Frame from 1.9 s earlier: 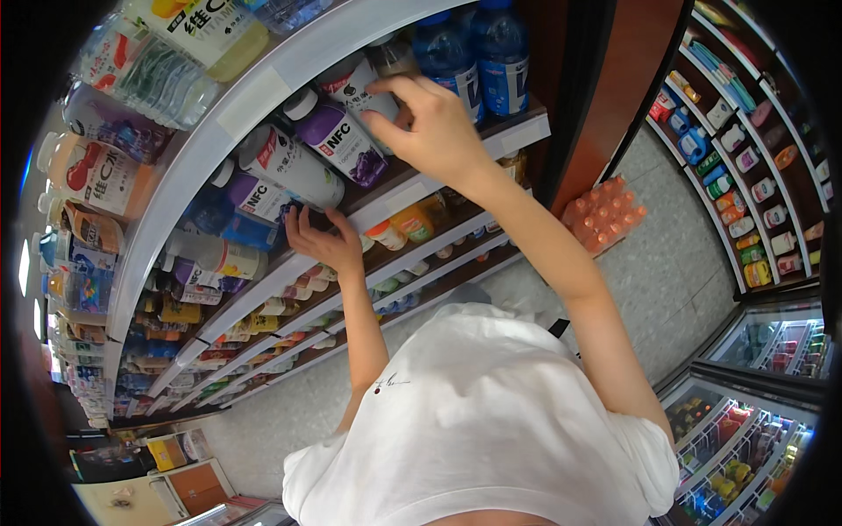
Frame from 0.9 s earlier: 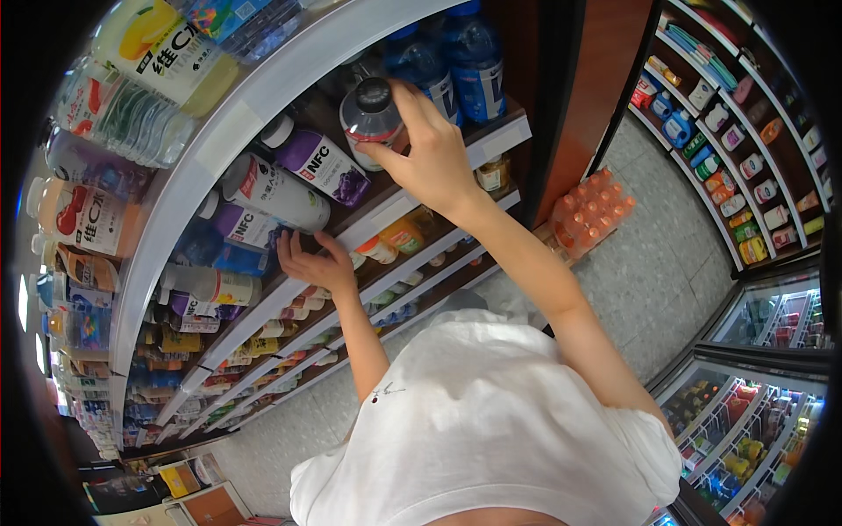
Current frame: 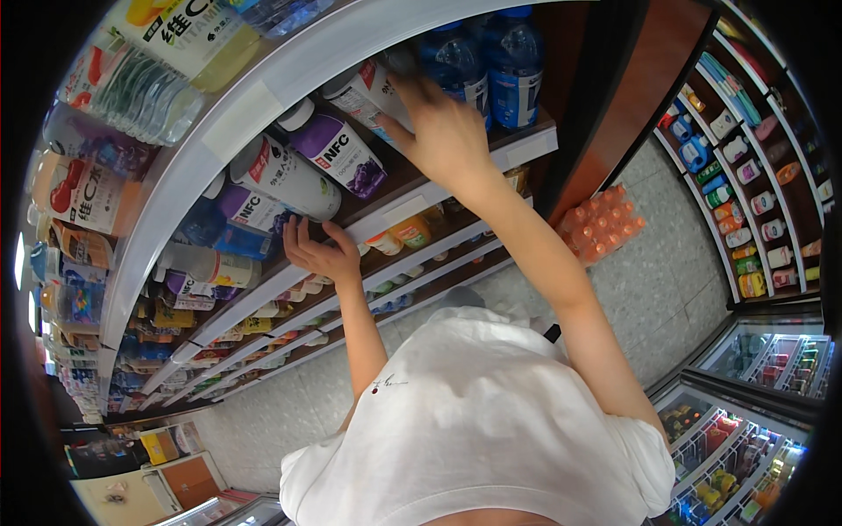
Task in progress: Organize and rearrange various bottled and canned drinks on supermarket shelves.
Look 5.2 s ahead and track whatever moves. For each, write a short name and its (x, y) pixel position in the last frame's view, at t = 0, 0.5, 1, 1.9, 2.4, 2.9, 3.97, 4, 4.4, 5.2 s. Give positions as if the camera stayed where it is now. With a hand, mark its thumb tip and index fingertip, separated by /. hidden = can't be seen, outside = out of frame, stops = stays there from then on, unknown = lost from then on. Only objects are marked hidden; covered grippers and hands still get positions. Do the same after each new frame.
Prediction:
white electrolyte drink bottle: (375, 100) (383, 100) (402, 99) (405, 112) stops
purple NFC juice bottle: (335, 149) (335, 149) (335, 149) (343, 145) (356, 133) stops
white electrolyte drink bottle: (287, 178) (287, 178) (287, 178) (287, 178) (287, 178) (289, 178) (316, 167) stops
purple NFC juice bottle: (250, 206) (250, 206) (250, 206) (250, 206) (250, 206) (250, 206) (251, 209) (252, 208) (263, 199) (298, 183)
left hand: (323, 220)/(303, 218) (324, 222)/(304, 218) (326, 221)/(303, 219) (379, 171)/(330, 160) (354, 195)/(320, 187) (329, 198)/(283, 203) (298, 213)/(253, 224) (301, 210)/(254, 221) (305, 209)/(267, 216) (336, 210)/(293, 198)
right hand: (383, 122)/(393, 76) (382, 144)/(413, 79) (399, 152)/(416, 104) (428, 173)/(435, 169) (432, 174)/(436, 170) unknown

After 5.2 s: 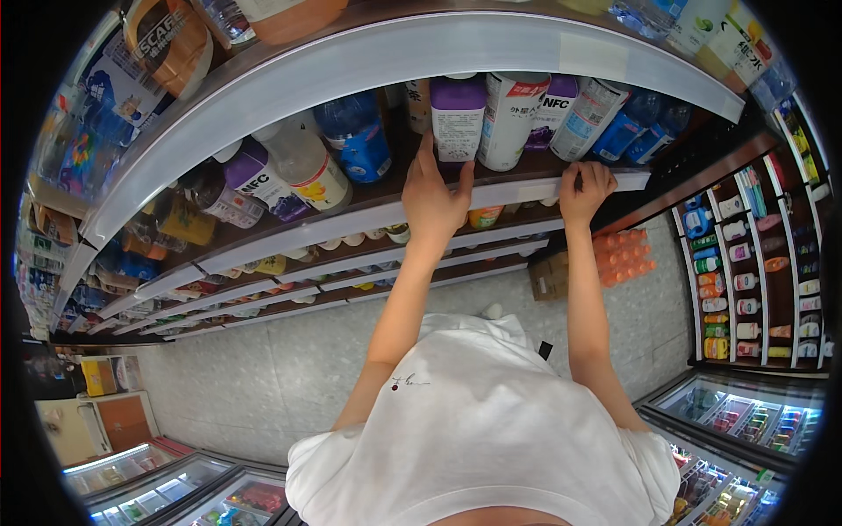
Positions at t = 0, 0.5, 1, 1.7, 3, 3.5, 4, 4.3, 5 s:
blue sports drink bottle: (355, 137) (355, 137) (383, 123) (401, 123) stops
cloudy drink bottle with yellow label: (305, 163) (305, 163) (305, 163) (305, 161) (351, 137) stops
purple NFC juice bottle: (263, 181) (263, 181) (263, 181) (263, 181) (263, 181) (262, 179) (286, 166) (300, 164) (299, 173)
left hand: (468, 164)/(427, 133) (409, 164)/(347, 148) (416, 162)/(366, 136) (333, 182)/(289, 180) (377, 155)/(331, 142) (304, 181)/(245, 198) (333, 182)/(280, 173) (348, 191)/(290, 166) (260, 194)/(214, 199)
right hand: (571, 165)/(573, 166) (574, 164)/(575, 167) (573, 165)/(576, 168) (575, 164)/(576, 166) (578, 164)/(580, 167) (578, 165)/(581, 166) (579, 164)/(581, 164) (581, 163)/(583, 162) (515, 263)/(517, 257)

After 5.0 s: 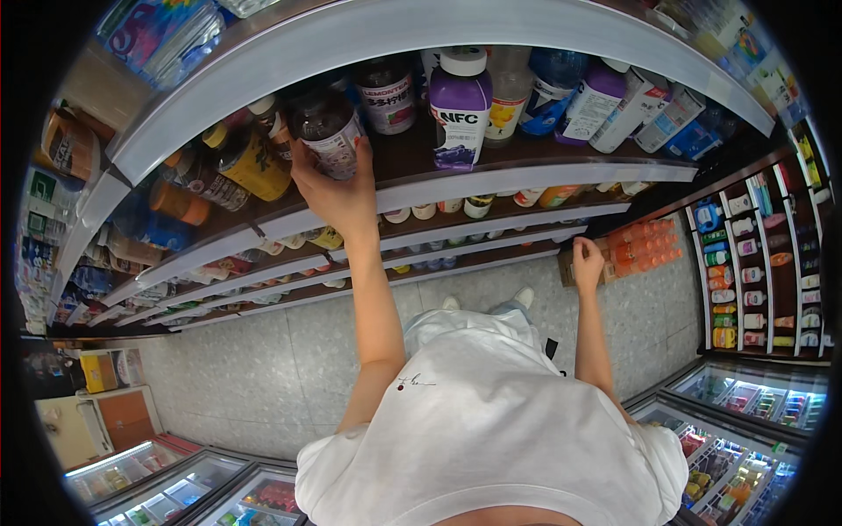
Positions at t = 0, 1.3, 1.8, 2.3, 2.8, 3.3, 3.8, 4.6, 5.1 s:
dark drink bottle with white label: (328, 133) (405, 122) (397, 128) stops
brown Nescafe coffee bottle: (276, 129) (276, 129) (276, 129) (276, 129) (276, 129) (293, 145) (323, 135) stops
yellow-label tea bottle with yellow cap: (250, 162) (250, 162) (250, 162) (250, 162) (250, 162) (250, 162) (250, 162) (291, 153) (287, 146)
left hand: (365, 141)/(302, 141) (407, 169)/(378, 154) (309, 251)/(296, 248) (268, 209)/(235, 213) (253, 185)/(193, 186) (250, 191)/(204, 182) (252, 190)/(210, 182) (250, 192)/(217, 186) (249, 193)/(220, 184)
right hand: (580, 242)/(580, 238) (528, 276)/(528, 279) (507, 289)/(508, 291) (417, 252)/(418, 255) (332, 154)/(350, 128) (311, 151)/(336, 113) (293, 176)/(319, 129) (304, 169)/(343, 124) (318, 179)/(337, 156)

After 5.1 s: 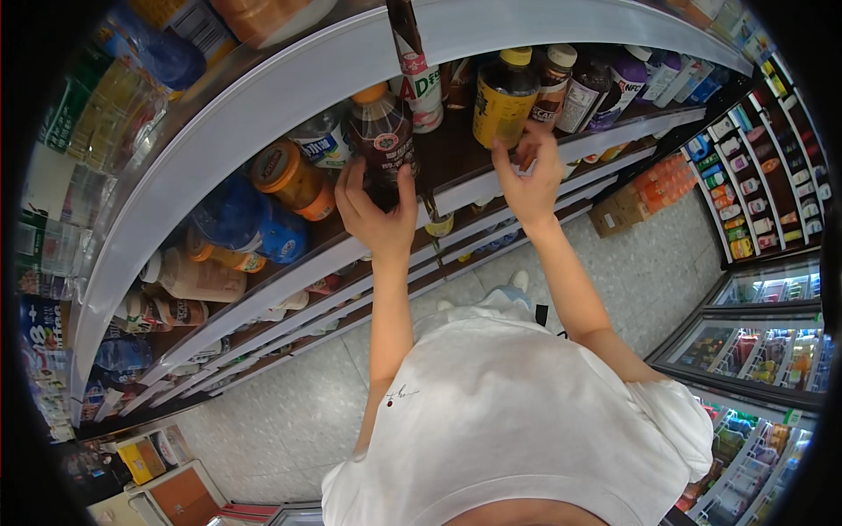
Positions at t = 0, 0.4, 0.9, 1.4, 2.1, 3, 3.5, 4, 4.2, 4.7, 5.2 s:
dark plum drink bottle with orange cap: (382, 137) (389, 132) (442, 127) (455, 107) stops
clear bottle with blue-green label: (324, 138) (324, 138) (324, 138) (324, 138) (367, 115) (393, 129) stops
orange-lidded fruit jar: (293, 180) (293, 180) (293, 180) (293, 180) (293, 180) (295, 178) (330, 158) (337, 154) stops
large blue sports drink bottle: (251, 220) (251, 220) (251, 220) (251, 220) (251, 220) (251, 220) (251, 220) (251, 220) (243, 218) (245, 213) (281, 177)
left hand: (401, 165)/(362, 156) (412, 167)/(365, 152) (455, 163)/(415, 139) (421, 149)/(387, 135) (392, 120)/(336, 95) (336, 134)/(294, 109) (354, 161)/(336, 114) (327, 183)/(297, 181) (269, 222)/(231, 249) (286, 213)/(236, 238) (325, 182)/(262, 193)
right hand: (494, 141)/(529, 114) (484, 144)/(489, 145) (483, 146)/(490, 148) (482, 150)/(489, 150) (479, 153)/(486, 151) (482, 155)/(487, 151) (483, 158)/(488, 155) (483, 159)/(489, 156) (481, 159)/(487, 156) stops

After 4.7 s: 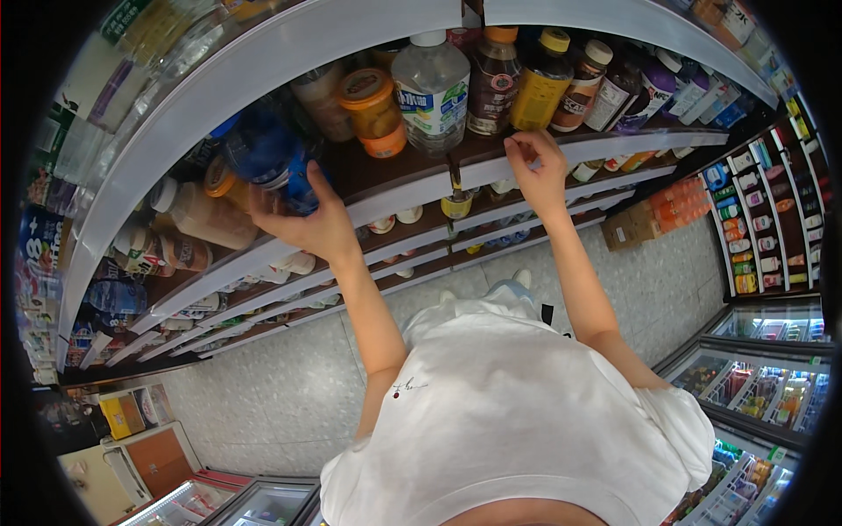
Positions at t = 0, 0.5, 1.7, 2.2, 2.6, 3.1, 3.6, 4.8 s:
large blue sports drink bottle: (270, 156) (313, 125) (321, 135) stops
orange-lidded fruit jar: (233, 185) (233, 185) (233, 185) (233, 185) (233, 185) (233, 185) (261, 174) (288, 166)
beige milk tea bottle with white cap: (207, 214) (207, 214) (207, 214) (207, 214) (207, 214) (203, 214) (208, 209) (233, 180)
left hand: (311, 164)/(255, 182) (355, 138)/(290, 140) (301, 164)/(274, 159) (299, 163)/(275, 159) (316, 174)/(288, 170) (237, 216)/(194, 223) (245, 231)/(215, 210) (248, 231)/(222, 229)
right hand: (508, 143)/(515, 142) (503, 140)/(510, 138) (495, 155)/(504, 154) (497, 155)/(504, 153) (478, 176)/(478, 170) (304, 213)/(307, 182) (279, 198)/(303, 150) (310, 207)/(315, 195)

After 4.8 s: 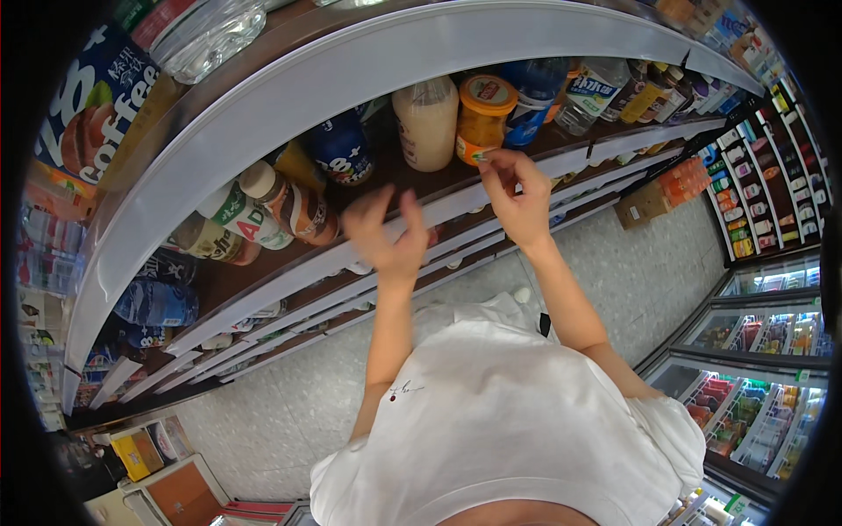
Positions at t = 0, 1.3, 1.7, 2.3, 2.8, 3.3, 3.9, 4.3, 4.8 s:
brown Nescafe coffee bottle: (291, 204) (382, 144) stops
white AD milk bottle with green cap: (247, 216) (247, 216) (246, 213) (248, 213) (247, 229) (181, 309) (174, 279) stops
tea bottle with cream label: (213, 241) (213, 241) (213, 241) (213, 241) (213, 241) (213, 241) (213, 241) (204, 244) (196, 253)
left hand: (405, 192)/(382, 184) (419, 178)/(351, 160) (283, 206)/(229, 243) (279, 216)/(233, 226) (293, 242)/(242, 245) (215, 299)/(186, 325) (222, 255)/(163, 287) (234, 251)/(178, 277) (305, 182)/(230, 186)
right hand: (481, 169)/(487, 157) (462, 192)/(461, 184) (457, 194)/(458, 187) (445, 201)/(447, 197) (420, 215)/(420, 207) (413, 209)/(415, 203) stops

